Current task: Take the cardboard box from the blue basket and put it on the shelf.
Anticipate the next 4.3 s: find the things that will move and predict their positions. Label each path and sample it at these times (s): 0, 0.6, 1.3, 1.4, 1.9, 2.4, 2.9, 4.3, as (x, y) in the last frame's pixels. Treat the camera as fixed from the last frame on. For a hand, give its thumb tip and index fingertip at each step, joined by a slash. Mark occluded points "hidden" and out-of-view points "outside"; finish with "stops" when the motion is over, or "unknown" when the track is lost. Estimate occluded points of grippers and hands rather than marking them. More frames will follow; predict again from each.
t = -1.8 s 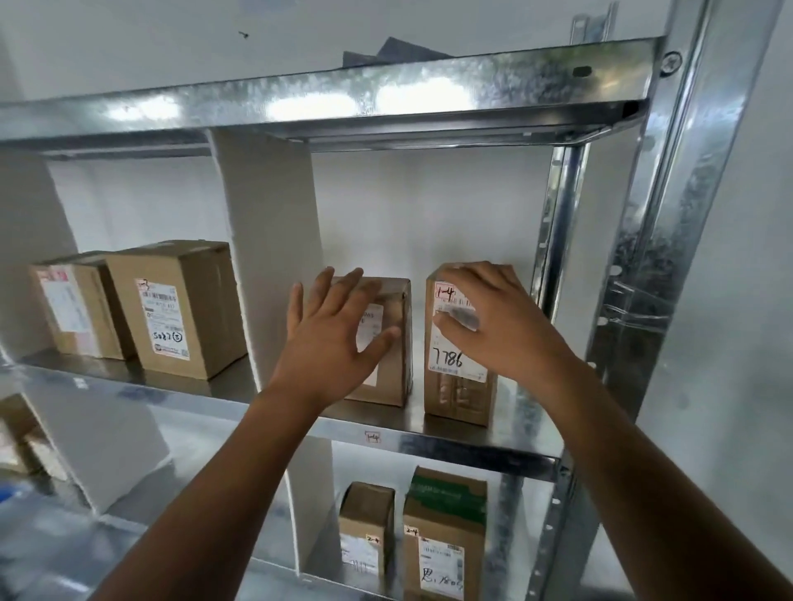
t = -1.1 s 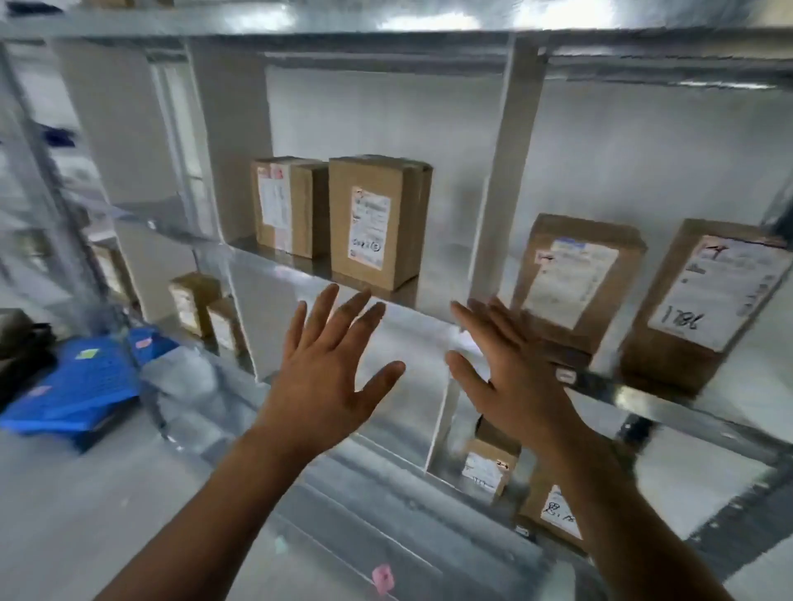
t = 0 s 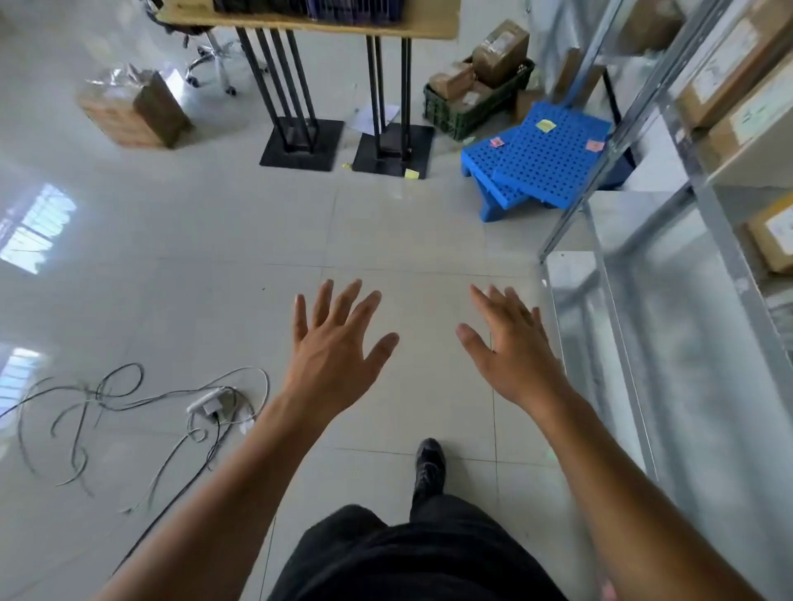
left hand: (394, 329)/(375, 287) (315, 106)/(301, 86) outside outside outside outside outside outside
right hand: (463, 323)/(475, 283) (365, 122)/(376, 100) outside outside outside outside outside outside

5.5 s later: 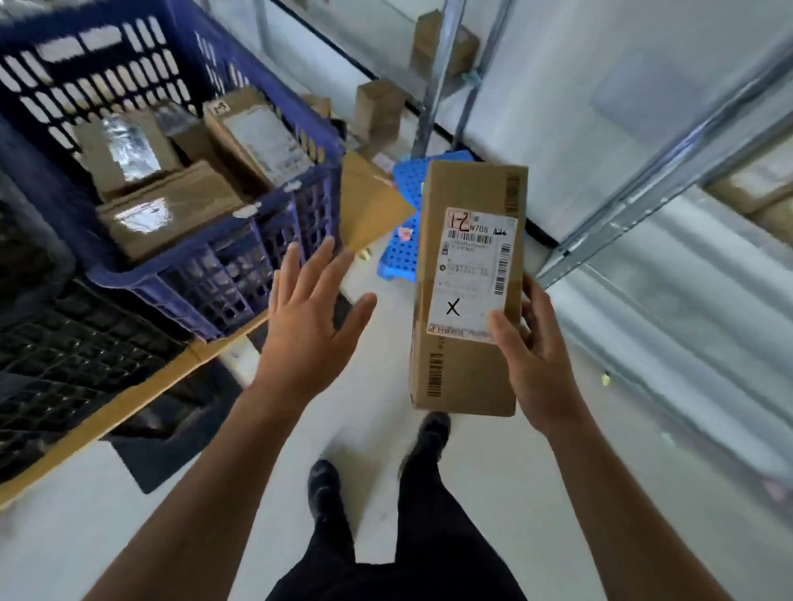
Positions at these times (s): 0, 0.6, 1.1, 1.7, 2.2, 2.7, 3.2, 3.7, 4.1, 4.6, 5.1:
long cardboard box marked 1-2 and X: (468, 289) outside outside outside outside outside outside outside outside outside hidden
left hand: (371, 294)/(349, 245) outside outside outside outside outside outside outside outside outside outside
right hand: (493, 311)/(512, 266) outside outside outside outside outside outside outside outside outside outside

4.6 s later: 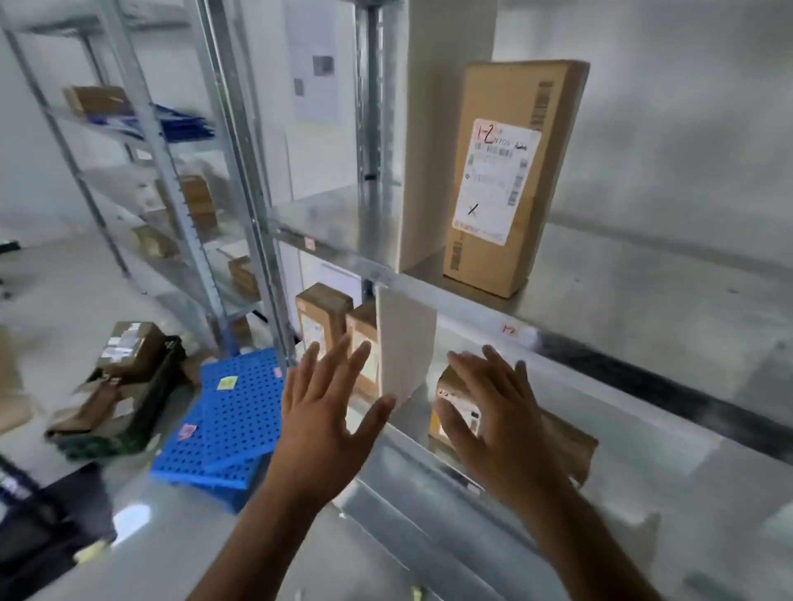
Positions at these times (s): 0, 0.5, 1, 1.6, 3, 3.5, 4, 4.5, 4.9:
left hand: (389, 401)/(366, 338) outside outside outside outside outside outside outside outside
right hand: (442, 395)/(448, 355) outside/(218, 546) outside outside outside outside outside outside outside

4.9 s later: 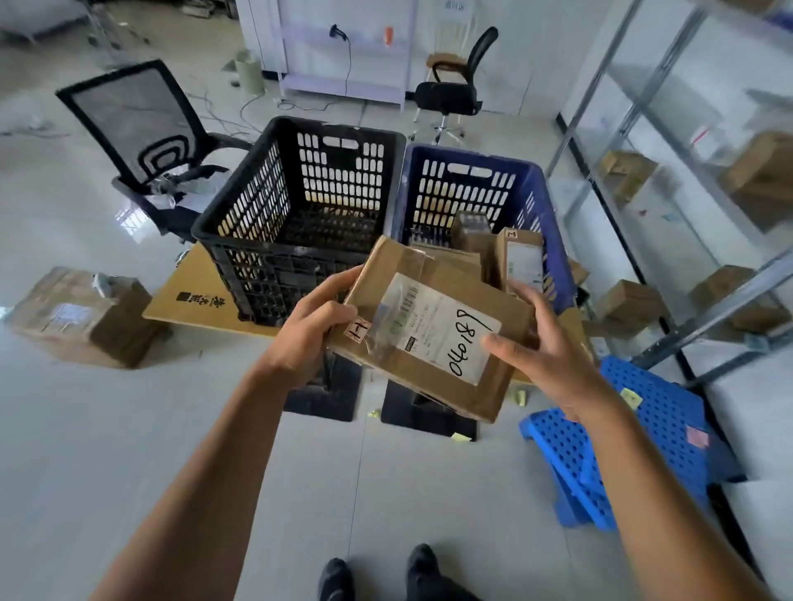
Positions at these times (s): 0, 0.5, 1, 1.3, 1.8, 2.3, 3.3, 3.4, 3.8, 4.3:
flat cardboard box marked 1-1 and 040189: (431, 328) (472, 355) (456, 350) (458, 392) (516, 456) outside hidden hidden hidden hidden
left hand: (354, 314)/(369, 275) (386, 277)/(380, 253) (439, 392)/(405, 336) (439, 433)/(406, 375) (428, 442)/(422, 418) (566, 560)/(566, 504) unknown
right hand: (482, 339)/(498, 287) (530, 378)/(526, 309) (493, 398)/(498, 328) (488, 424)/(496, 362) (533, 488)/(568, 447) outside unknown

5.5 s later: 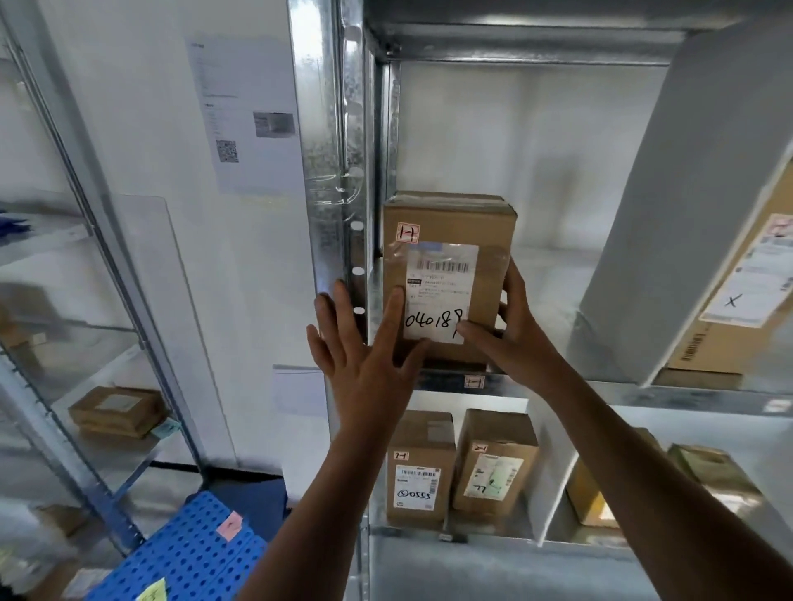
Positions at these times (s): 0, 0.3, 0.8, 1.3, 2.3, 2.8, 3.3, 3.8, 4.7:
flat cardboard box marked 1-1 and 040189: (446, 279) (440, 277) (441, 297) stops
left hand: (425, 342)/(387, 291) (418, 356)/(388, 297) (387, 576)/(313, 515) unknown
right hand: (455, 324)/(497, 255) (451, 323)/(490, 258) (451, 576)/(430, 496) outside unknown

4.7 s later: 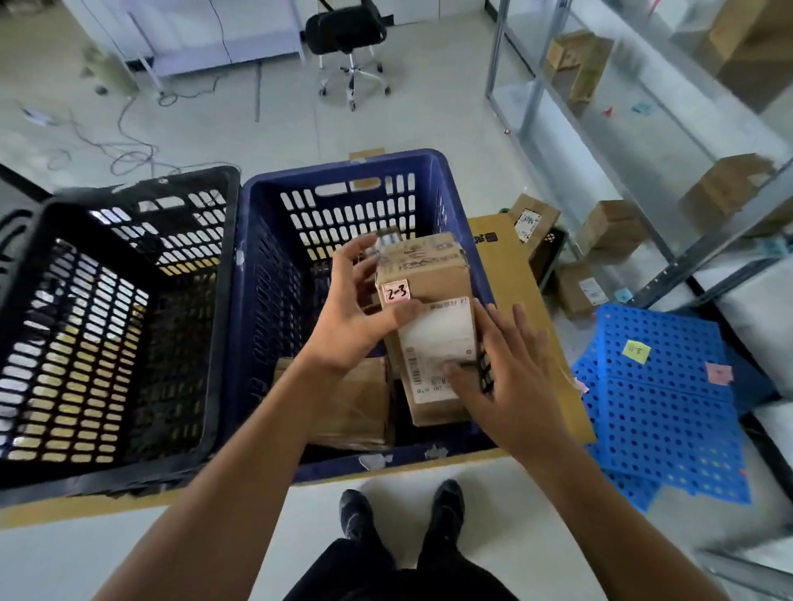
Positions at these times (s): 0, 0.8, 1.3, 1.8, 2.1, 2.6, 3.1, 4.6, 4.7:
narrow cardboard box marked 2-3: (430, 328) (428, 482) outside hidden hidden hidden hidden hidden hidden
left hand: (418, 308)/(381, 248) (276, 490)/(311, 388) outside unknown
right hand: (448, 361)/(477, 301) (364, 585)/(461, 490) outside unknown

